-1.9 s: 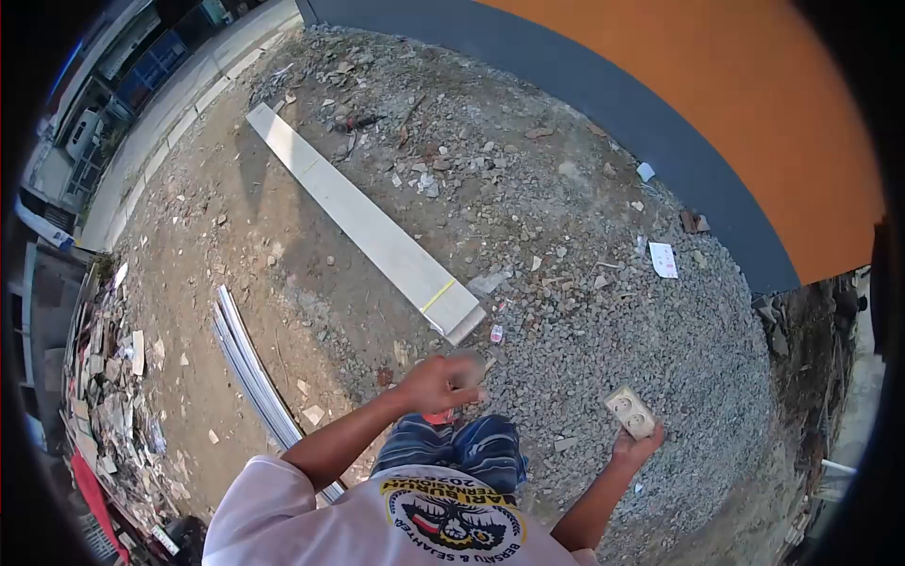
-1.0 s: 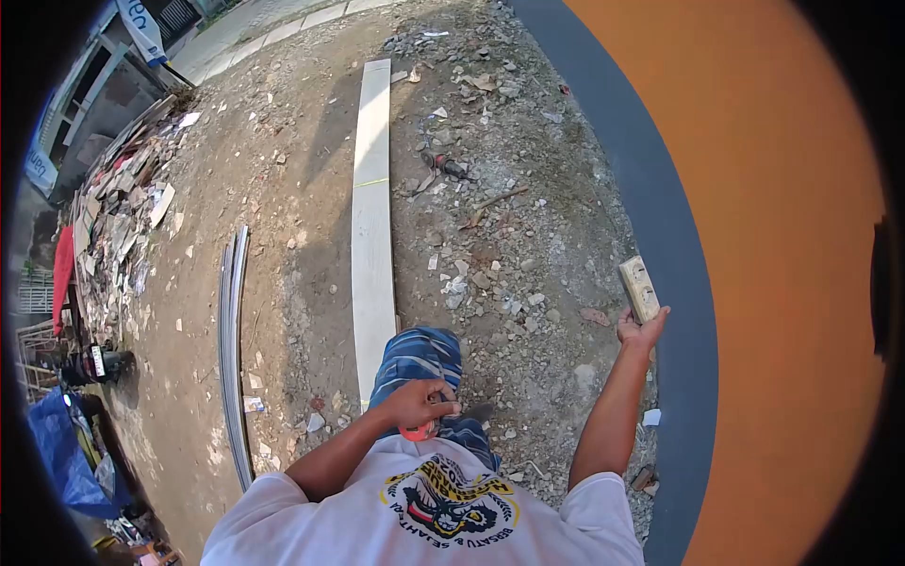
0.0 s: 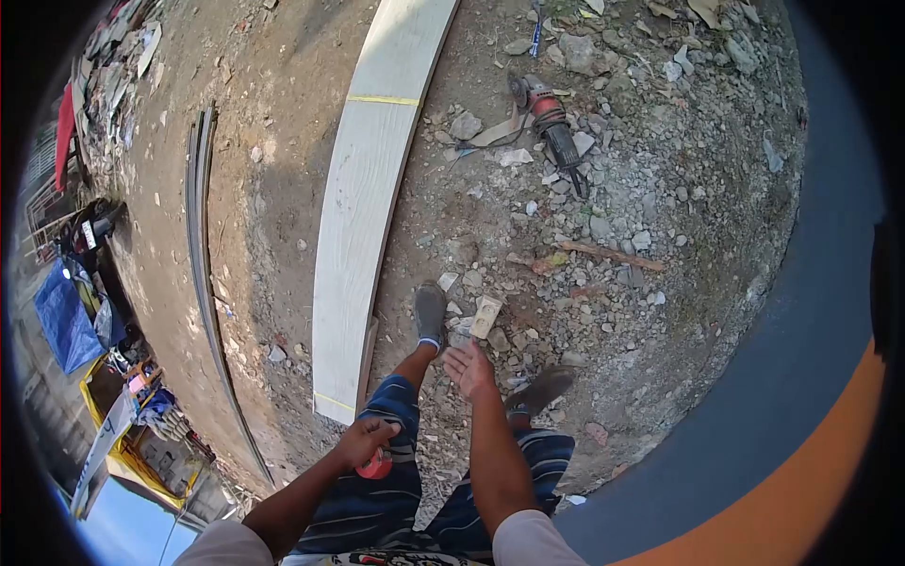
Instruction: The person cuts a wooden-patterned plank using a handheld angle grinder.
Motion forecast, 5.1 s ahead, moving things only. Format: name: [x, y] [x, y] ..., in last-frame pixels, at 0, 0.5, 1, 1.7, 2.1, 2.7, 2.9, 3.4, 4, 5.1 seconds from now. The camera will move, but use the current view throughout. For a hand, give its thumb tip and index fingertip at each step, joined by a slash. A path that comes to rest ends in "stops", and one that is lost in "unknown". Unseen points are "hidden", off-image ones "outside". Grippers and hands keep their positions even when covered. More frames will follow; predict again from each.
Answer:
red tape measure: [373, 463] outside outside [434, 302] [430, 278] stops
red and black corded angle grinder: [550, 120] [550, 120] [550, 120] [550, 120] [546, 102] [528, 217] [523, 237] [520, 251] [530, 277] [517, 271]
left hand: [397, 428]/[392, 440] [573, 552]/[561, 524] outside [432, 273]/[425, 272] [439, 253]/[412, 257] [427, 243]/[430, 224] [420, 257]/[411, 247] [431, 272]/[436, 266] [356, 289]/[358, 286] [458, 288]/[446, 273]
right hand: [476, 334]/[458, 345] [692, 413]/[697, 428] [680, 560]/[699, 554] [550, 140]/[566, 122] [546, 139]/[567, 111] [541, 267]/[530, 218] [538, 275]/[529, 226] [528, 283]/[515, 244] [552, 303]/[512, 253] [541, 296]/[496, 234]

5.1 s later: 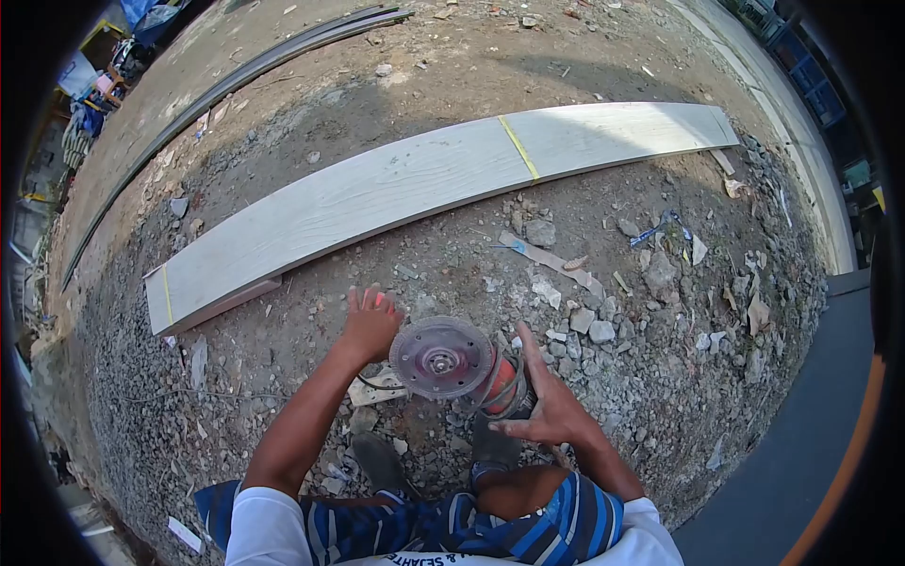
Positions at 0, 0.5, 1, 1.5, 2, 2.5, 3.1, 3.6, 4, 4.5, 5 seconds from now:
red and black corded angle grinder: [488, 379] [506, 343] [517, 308] [481, 379] [516, 327] [541, 275] [514, 375] [571, 250] [584, 242] [573, 239] [573, 241]
left hand: [397, 340]/[399, 316] [438, 279]/[436, 281] [482, 417]/[498, 410] [425, 323]/[436, 285] [447, 260]/[443, 262] [508, 436]/[525, 386] [448, 354]/[464, 307] [427, 423]/[414, 404] [220, 409]/[206, 402] [194, 440]/[188, 439] [267, 487]/[263, 476]
right hand: [499, 422]/[527, 321] [529, 390]/[545, 306] [513, 367]/[553, 280] [498, 425]/[518, 323] [538, 372]/[555, 286] [528, 344]/[569, 256] [517, 419]/[530, 319] [554, 274]/[566, 267] [570, 247]/[572, 249] [571, 229]/[566, 236] [565, 239]/[561, 246]

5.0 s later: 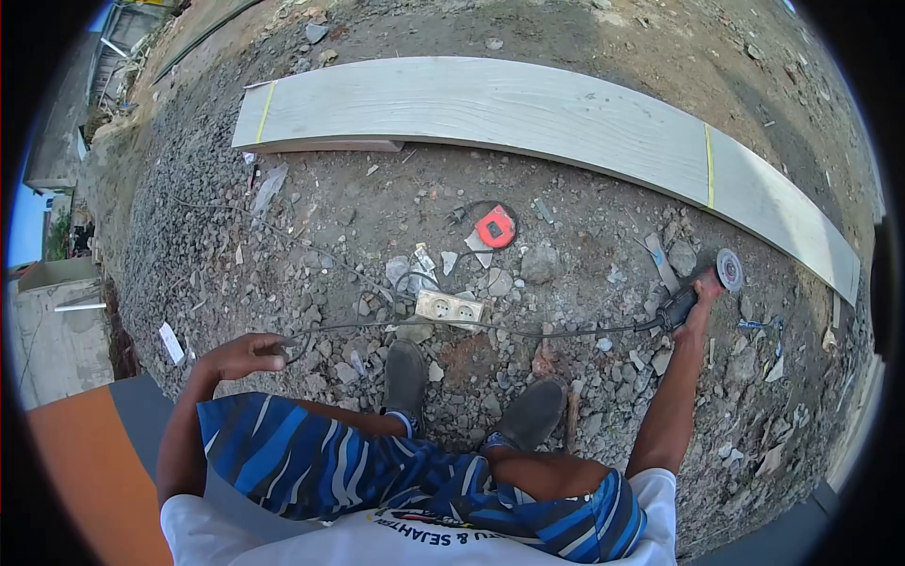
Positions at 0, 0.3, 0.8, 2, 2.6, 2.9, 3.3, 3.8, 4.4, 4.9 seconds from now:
left hand: [284, 366]/[284, 346] [406, 287]/[401, 262] [438, 211]/[445, 201] [249, 296]/[244, 274] [447, 322]/[454, 308] [448, 321]/[456, 308] [448, 331]/[456, 326] [459, 330]/[465, 319] stops
right hand: [700, 280]/[691, 283] [677, 294]/[693, 299] [683, 302]/[688, 302] [679, 322]/[712, 318] stops

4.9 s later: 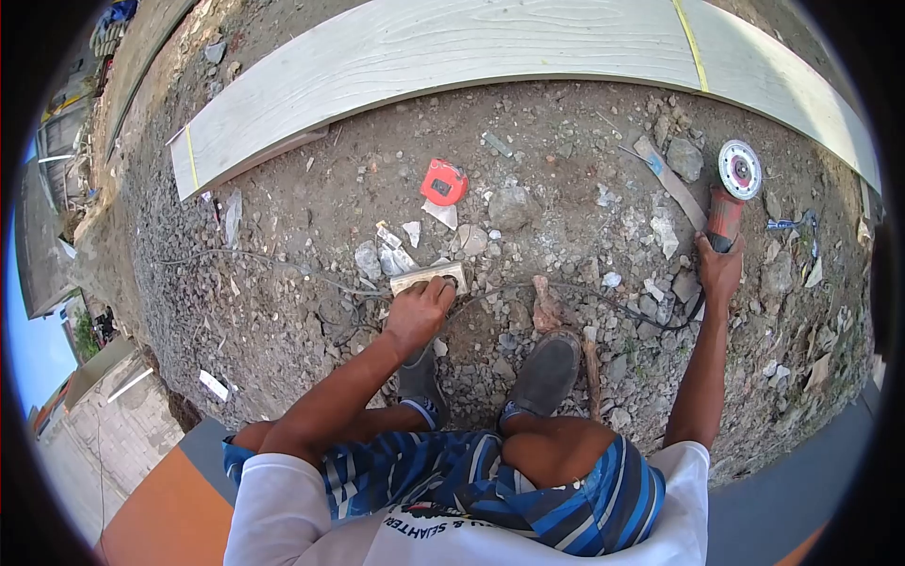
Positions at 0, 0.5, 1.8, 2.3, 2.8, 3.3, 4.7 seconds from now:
cream power strip: [427, 280] [405, 270] [305, 242] stops
red and black corded angle grinder: [725, 214] [721, 208] [718, 105] [666, 82] [674, 81] [658, 18] [647, 0]
left hand: [440, 305]/[444, 293] [394, 276]/[389, 269] [682, 106]/[676, 132] [641, 69]/[665, 77] [635, 55]/[673, 73] [671, 21]/[655, 32] [665, 14]/[642, 11]
right hand: [702, 235]/[730, 231] [703, 241]/[736, 238] [694, 178]/[694, 142] [676, 166]/[676, 104] [683, 158]/[695, 105] [652, 70]/[668, 65] [637, 37]/[656, 41]

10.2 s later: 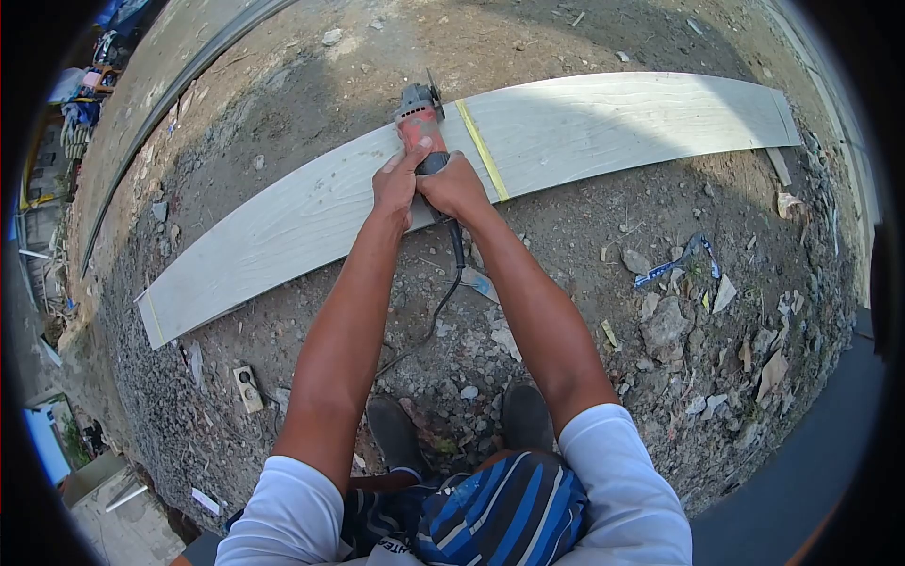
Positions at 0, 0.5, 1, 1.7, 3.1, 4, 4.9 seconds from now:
right hand: [413, 181]/[448, 170] [413, 183]/[450, 169] [412, 186]/[451, 170] [412, 187]/[451, 171] [413, 190]/[450, 175] [413, 196]/[449, 179] [424, 193]/[445, 188]

